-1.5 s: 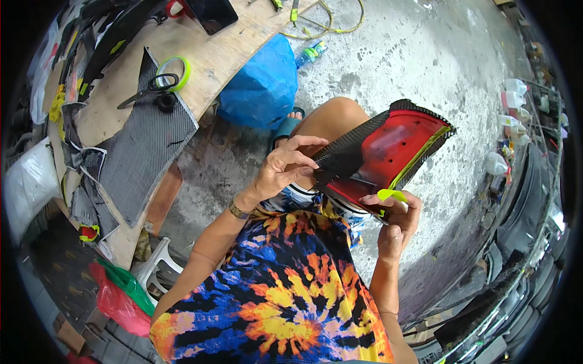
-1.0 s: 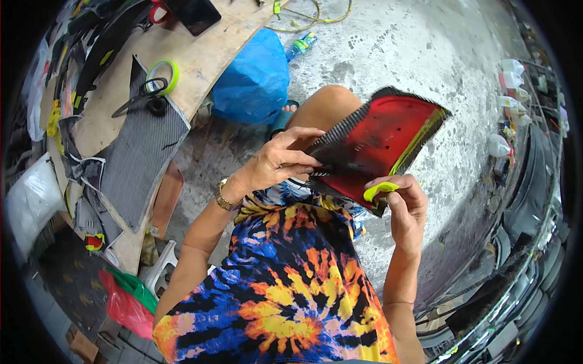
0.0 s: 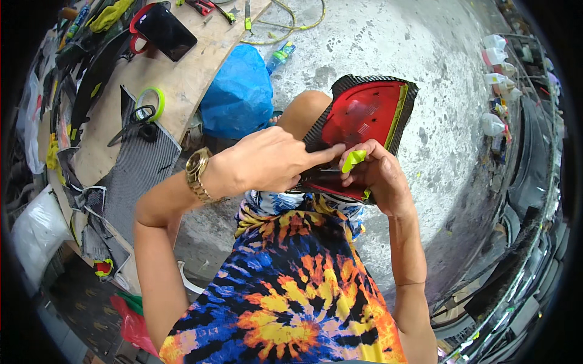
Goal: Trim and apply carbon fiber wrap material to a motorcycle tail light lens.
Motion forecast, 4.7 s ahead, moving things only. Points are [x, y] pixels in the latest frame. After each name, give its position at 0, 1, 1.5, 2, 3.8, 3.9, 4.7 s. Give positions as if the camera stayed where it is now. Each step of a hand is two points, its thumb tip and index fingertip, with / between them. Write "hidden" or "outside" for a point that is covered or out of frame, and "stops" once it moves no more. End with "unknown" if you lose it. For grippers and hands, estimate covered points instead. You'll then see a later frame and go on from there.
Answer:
red tail light lens wrapped in carbon fiber: [363, 132] [356, 135] [353, 139] [356, 141] [352, 143] [352, 143] [356, 148]
short strip of neon yellow tape: [353, 159] [334, 167] [320, 173] [322, 174] [315, 178] [315, 178] hidden
left hand: [295, 171]/[341, 146] [287, 169]/[298, 147] [286, 175]/[291, 140] [306, 192]/[305, 166] [278, 180]/[281, 163] [280, 179]/[281, 158] [293, 178]/[296, 154]
right hand: [385, 157]/[355, 158] [349, 157]/[338, 165] [321, 171]/[329, 173] [316, 177]/[329, 176] [316, 181]/[317, 181] [316, 182]/[317, 182] [316, 177]/[311, 164]

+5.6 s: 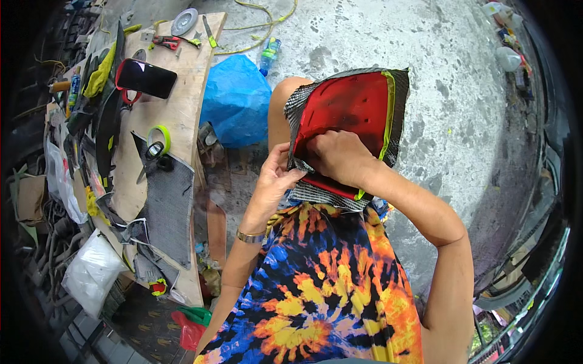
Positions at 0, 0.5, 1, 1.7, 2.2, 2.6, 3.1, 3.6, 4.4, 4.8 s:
red tail light lens wrapped in carbon fiber: [346, 127] [339, 126] [340, 128] [347, 127] [348, 116] [333, 114] [341, 97] [337, 94] [329, 92] [330, 89]
short strip of neon yellow tape: hidden hidden hidden hidden [329, 163] [332, 179] hidden hidden hidden hidden
left hand: [304, 172]/[297, 143] [309, 171]/[302, 137] [312, 172]/[309, 148] [317, 169]/[310, 135] [293, 154]/[312, 140] [267, 141]/[307, 126] [315, 162]/[288, 116] [305, 141]/[304, 129] [314, 124]/[270, 86] [310, 111]/[274, 80]
right hand: [312, 161]/[316, 154] [315, 158]/[327, 153] [316, 160]/[331, 154] [338, 146]/[338, 147] [338, 142]/[347, 148] [422, 153]/[387, 136] [387, 110]/[381, 99] [381, 109]/[373, 97] [371, 117]/[361, 106] [369, 119]/[361, 108]

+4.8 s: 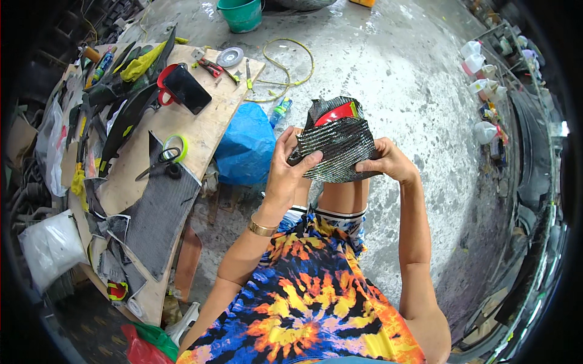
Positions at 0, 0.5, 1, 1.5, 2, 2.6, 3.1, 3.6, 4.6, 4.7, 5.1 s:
red tail light lens wrapped in carbon fiber: [334, 143] [348, 153] [350, 160] [351, 159] [349, 158] [336, 160] [325, 145] [298, 134] [287, 141] [287, 140] [282, 138]
left hand: [320, 153]/[294, 129] [302, 177]/[314, 156] [300, 175]/[323, 161] [304, 184]/[321, 162] [298, 184]/[315, 163] [297, 176]/[318, 172] [297, 154]/[301, 138] [275, 155]/[291, 146] [292, 158]/[288, 137] [288, 156]/[290, 143] [273, 151]/[274, 138]
right hand: [358, 169]/[353, 160] [372, 192]/[371, 185] [370, 201]/[371, 194] [370, 200]/[369, 192] [364, 205]/[363, 198] [359, 208]/[355, 199] [357, 194]/[350, 184] [364, 161]/[367, 145] [318, 138]/[309, 127] [312, 141]/[307, 126] [276, 173]/[321, 129]

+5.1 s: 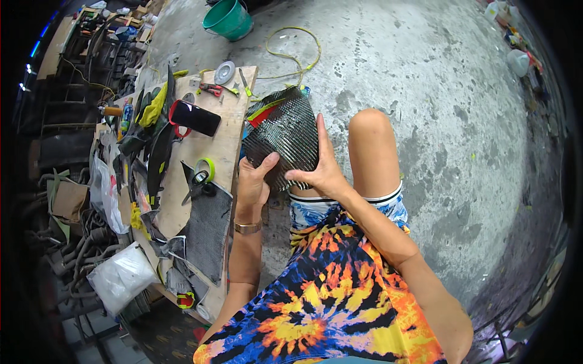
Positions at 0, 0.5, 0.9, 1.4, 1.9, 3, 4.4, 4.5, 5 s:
left hand: [276, 153]/[273, 140] [275, 151]/[274, 143] [281, 143]/[283, 138] [281, 131]/[284, 125] [279, 131]/[283, 122] [286, 147]/[289, 136] [296, 156]/[294, 143] [291, 155]/[289, 142] [288, 154]/[288, 145]
right hand: [287, 172]/[323, 114] [289, 172]/[319, 116] [295, 176]/[326, 110] [302, 172]/[323, 114] [304, 163]/[323, 115] [307, 125]/[324, 105] [286, 147]/[321, 105] [289, 148]/[320, 105] [299, 162]/[303, 119]

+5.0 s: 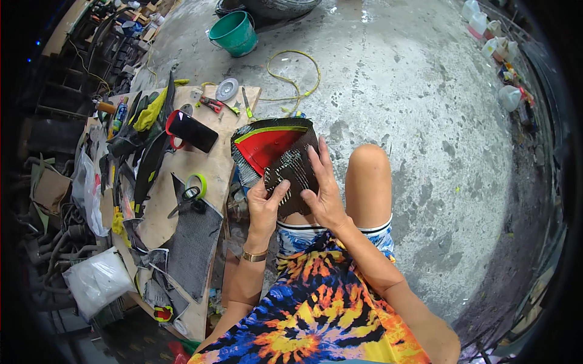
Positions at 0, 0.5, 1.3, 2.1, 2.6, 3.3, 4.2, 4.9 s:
red tail light lens wrapped in carbon fiber: [278, 162] [274, 161] [273, 165] [268, 166] [261, 162] [204, 179] [252, 167] [292, 161]
left hand: [287, 181]/[288, 173] [285, 177]/[286, 168] [262, 178]/[263, 165] [251, 179]/[252, 166] [236, 171]/[237, 161] [209, 213]/[214, 198] [250, 194]/[249, 181] [309, 182]/[306, 177]
right hand: [299, 190]/[307, 149] [285, 197]/[289, 158] unknown

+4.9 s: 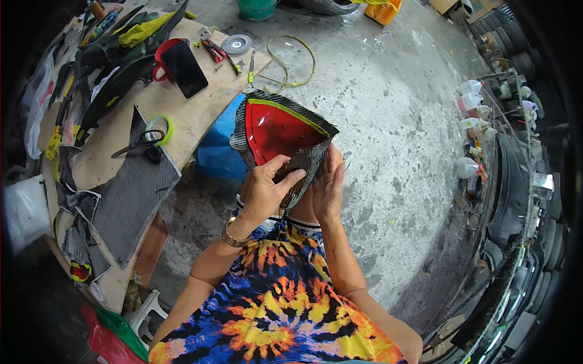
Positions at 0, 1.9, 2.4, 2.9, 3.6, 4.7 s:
red tail light lens wrapped in carbon fiber: [284, 144] [268, 151] [301, 173] [283, 175] [282, 154] [250, 150]
short strip of neon yellow tape: hidden hidden [311, 194] [301, 192] [286, 188] [265, 191]
left hand: [301, 171]/[297, 165] [238, 151]/[242, 135] [230, 154]/[247, 129] [209, 163]/[246, 138] [221, 138]/[259, 122] [215, 159]/[216, 142]
right hand: [351, 164]/[333, 145] [329, 143]/[323, 152] [334, 150]/[327, 159] [329, 157]/[327, 158] [310, 152]/[305, 149] [307, 155]/[284, 147]

